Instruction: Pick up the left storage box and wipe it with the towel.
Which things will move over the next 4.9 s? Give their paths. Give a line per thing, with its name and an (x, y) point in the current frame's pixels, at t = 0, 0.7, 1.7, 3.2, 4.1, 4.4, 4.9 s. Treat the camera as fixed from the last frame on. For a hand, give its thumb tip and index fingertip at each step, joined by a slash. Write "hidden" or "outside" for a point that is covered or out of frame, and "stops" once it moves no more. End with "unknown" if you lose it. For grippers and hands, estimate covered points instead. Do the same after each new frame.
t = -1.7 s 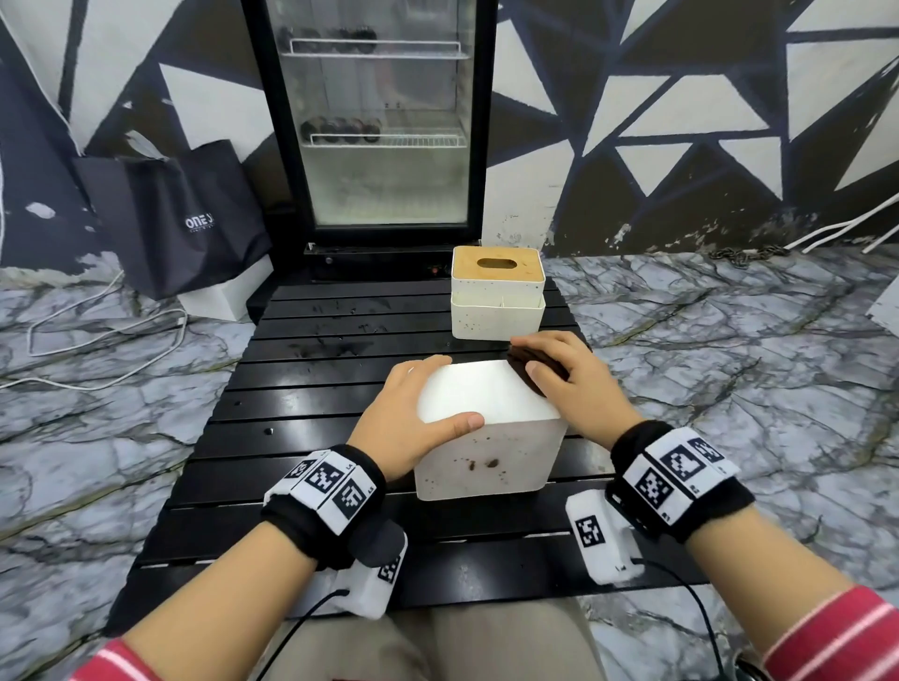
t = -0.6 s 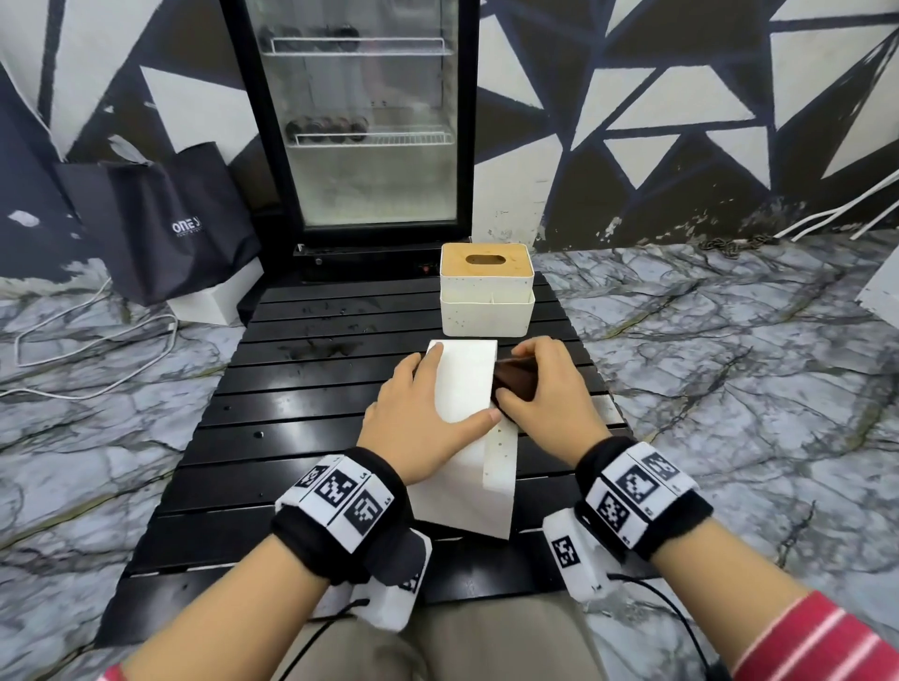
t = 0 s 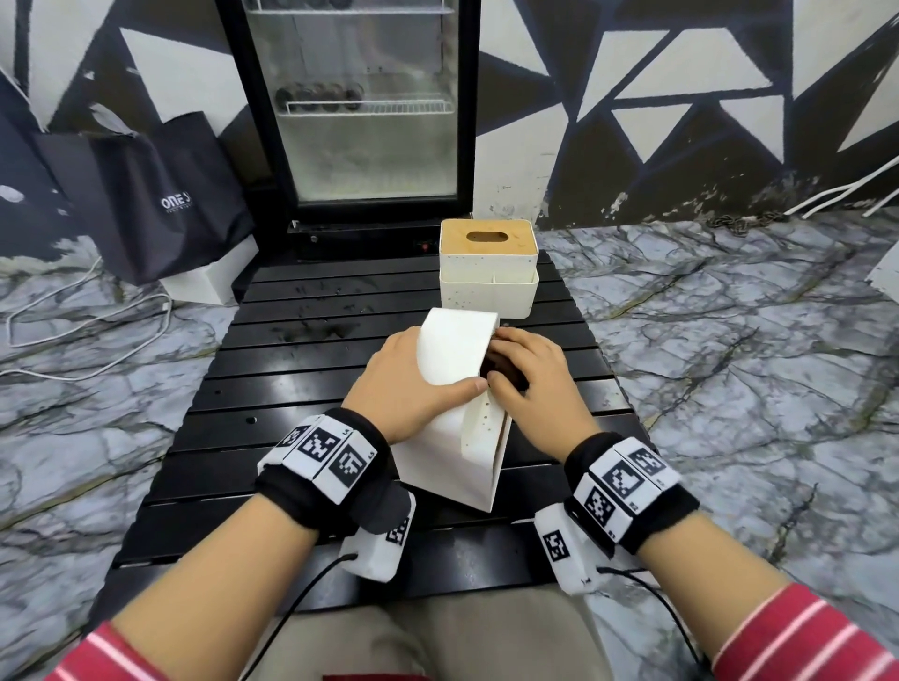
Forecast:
white storage box with wooden lid: (455, 409) (454, 412) (457, 412) (459, 391) stops
dark brown towel: (503, 369) (501, 373) (507, 372) (485, 415) (488, 409) (487, 419) (547, 426)
left hand: (496, 380)/(461, 350) (489, 380)/(470, 353) (493, 382)/(461, 343) (475, 353)/(448, 324) (475, 354)/(442, 333) (472, 358)/(440, 335) (472, 354)/(443, 328)
right hand: (492, 372)/(484, 341) (490, 378)/(484, 345) (501, 376)/(490, 343) (474, 428)/(465, 383) (488, 422)/(472, 377) (477, 435)/(464, 388) (547, 441)/(528, 407)

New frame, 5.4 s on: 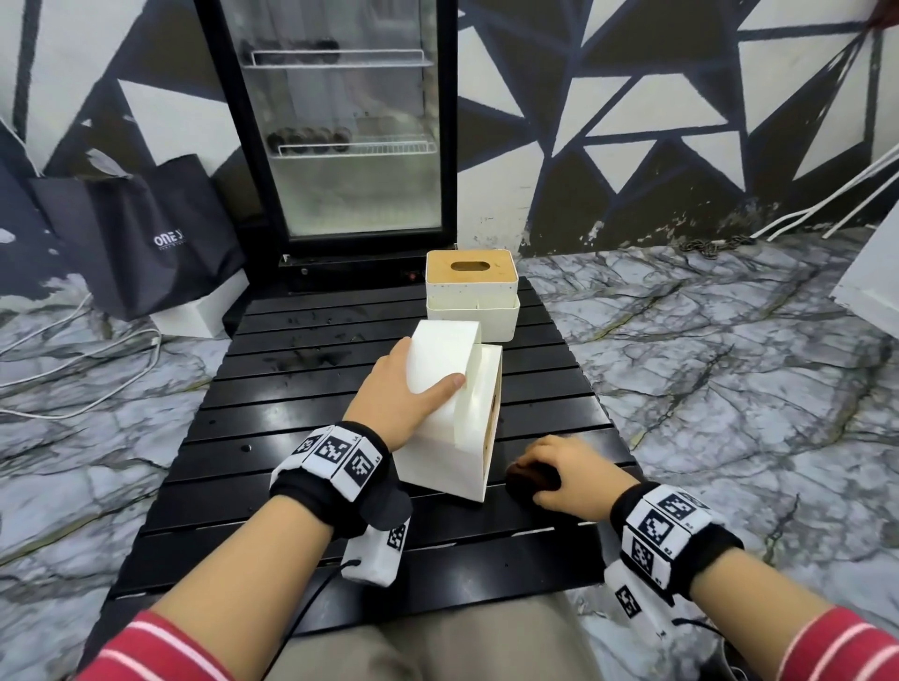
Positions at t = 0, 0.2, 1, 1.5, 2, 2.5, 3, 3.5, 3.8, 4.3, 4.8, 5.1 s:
white storage box with wooden lid: (449, 410) (447, 413) (426, 404) (414, 407) (418, 409) (418, 422) (413, 409) (410, 398) stops
dark brown towel: (531, 480) (531, 473) (531, 473) (531, 473) (527, 465) (522, 484) (491, 410) (403, 398) (394, 378) (421, 348) (441, 376) (437, 376)
left hand: (461, 376)/(433, 353) (449, 358)/(429, 338) (386, 350)/(384, 348) (379, 372)/(356, 332) (378, 397)/(384, 363) (384, 449)/(391, 384) (398, 389)/(388, 359) (382, 372)/(378, 345) (384, 373)/(382, 347) (396, 378)/(391, 352) (379, 379)/(378, 348) (382, 378)/(381, 346)
right hand: (532, 496)/(515, 467) (502, 430)/(488, 401) (469, 381)/(464, 356) (455, 373)/(453, 340) (521, 488)/(502, 444) (530, 500)/(501, 477) (479, 426)/(465, 387) (404, 412)/(413, 354) (411, 388)/(418, 335) (427, 356)/(439, 305) (443, 388)/(456, 340) (444, 383)/(451, 336)

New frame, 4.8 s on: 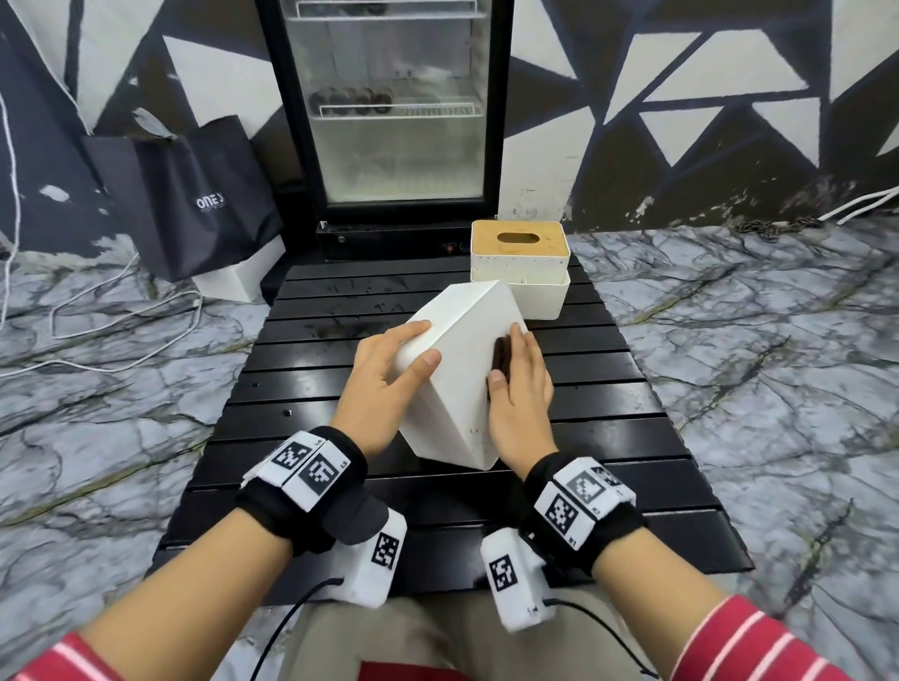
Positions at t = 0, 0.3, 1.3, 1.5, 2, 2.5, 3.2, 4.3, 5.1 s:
white storage box with wooden lid: (462, 374) (466, 372) (468, 371) (472, 373) (471, 373) (462, 372) (466, 368) (482, 396) (487, 415)
dark brown towel: (501, 357) (497, 357) (472, 401) (476, 365) (473, 339) (492, 314) (488, 383) (591, 461) (615, 523)
left hand: (434, 355)/(434, 323) (437, 354)/(435, 321) (438, 356)/(434, 321) (442, 356)/(439, 323) (444, 352)/(437, 322) (430, 346)/(432, 321) (432, 344)/(425, 318) (458, 402)/(468, 356) (441, 394)/(440, 347)
right hand: (496, 369)/(512, 319) (497, 364)/(507, 315) (462, 399)/(484, 347) (468, 373)/(484, 315) (457, 354)/(473, 297) (485, 329)/(496, 281) (469, 399)/(483, 341) (568, 449)/(547, 416) (582, 439)/(576, 402)

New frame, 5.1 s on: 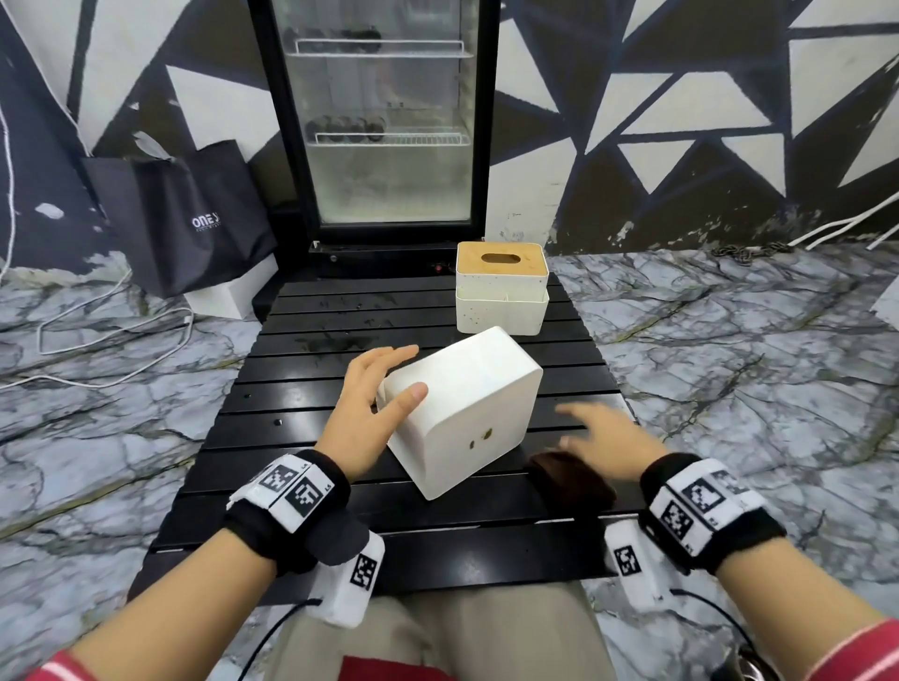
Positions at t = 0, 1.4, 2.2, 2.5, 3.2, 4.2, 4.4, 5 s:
white storage box with wooden lid: (464, 411) (432, 433) stops
dark brown towel: (567, 480) (567, 480) (567, 480) (567, 480) (541, 476) (429, 342) (427, 336) (419, 342)
left hand: (421, 392)/(421, 350) (391, 468)/(372, 377) (381, 480)/(368, 425) (397, 430)/(374, 372) (411, 429)/(389, 380) (415, 384)/(378, 346) stops
right hand: (555, 438)/(550, 405) (475, 462)/(480, 380) (477, 466)/(473, 418) (529, 470)/(519, 424) (551, 491)/(523, 472) (477, 387)/(461, 369) (473, 382)/(458, 362) (472, 398)/(454, 377)

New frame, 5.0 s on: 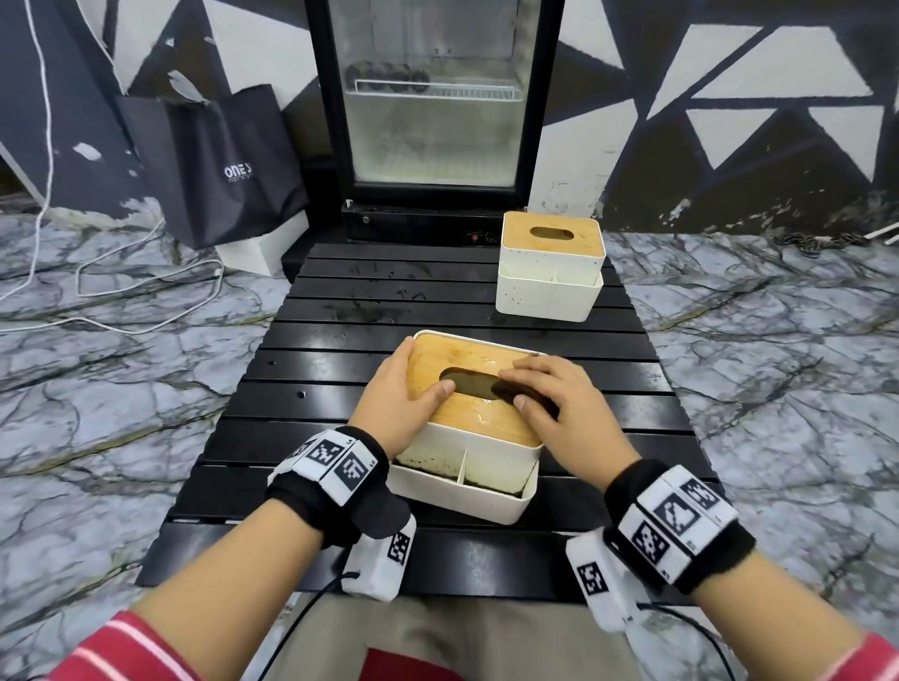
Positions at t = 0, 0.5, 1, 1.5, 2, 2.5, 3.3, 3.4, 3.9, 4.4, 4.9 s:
dark brown towel: (523, 395) (524, 379) (533, 406) (527, 428) (516, 443) (511, 440) (526, 396) (526, 407) (524, 406) (507, 455) (512, 392)
left hand: (449, 378)/(410, 330) (449, 385)/(412, 334) (432, 402)/(405, 339) (472, 387)/(451, 344) (470, 391)/(447, 336) (470, 391)/(445, 336) (467, 396)/(451, 339) (460, 390)/(455, 337) (442, 392)/(410, 347) (438, 374)/(413, 326) (438, 368)/(417, 325)
right hand: (515, 399)/(497, 373) (517, 383)/(498, 364) (524, 400)/(509, 376) (513, 422)/(496, 400) (511, 438)/(483, 416) (508, 448)/(482, 419) (520, 396)/(500, 372) (519, 406)/(499, 381) (512, 399)/(490, 375) (500, 454)/(468, 420) (512, 395)/(485, 370)

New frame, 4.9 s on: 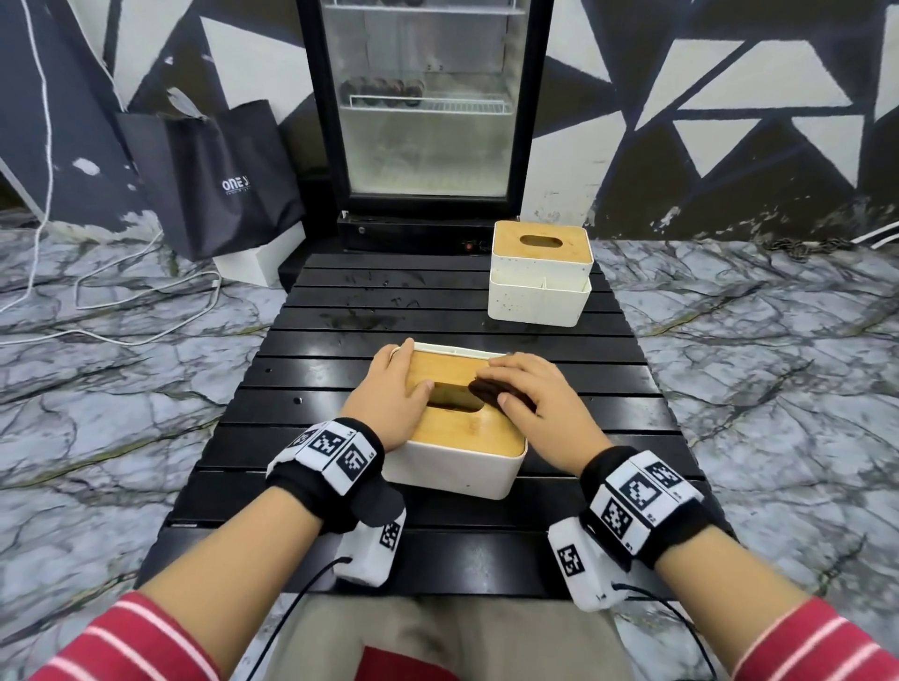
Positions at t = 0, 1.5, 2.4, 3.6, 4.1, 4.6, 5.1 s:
white storage box with wooden lid: (455, 421) (459, 422) (457, 424) (480, 430) (476, 427) (465, 387) (441, 375)
dark brown towel: (499, 393) (461, 367) (495, 380) (519, 381) (539, 353) (536, 351) (487, 333)
left hand: (430, 373)/(409, 333) (433, 376)/(413, 333) (431, 376)/(411, 335) (476, 452)/(464, 382) (486, 491)/(498, 417) (460, 375)/(469, 330) (445, 360)/(451, 318)
right hand: (501, 398)/(475, 374) (469, 375)/(443, 349) (507, 392)/(478, 369) (511, 397)/(488, 367) (536, 362)/(518, 334) (526, 361)/(520, 323) (494, 349)/(488, 308)

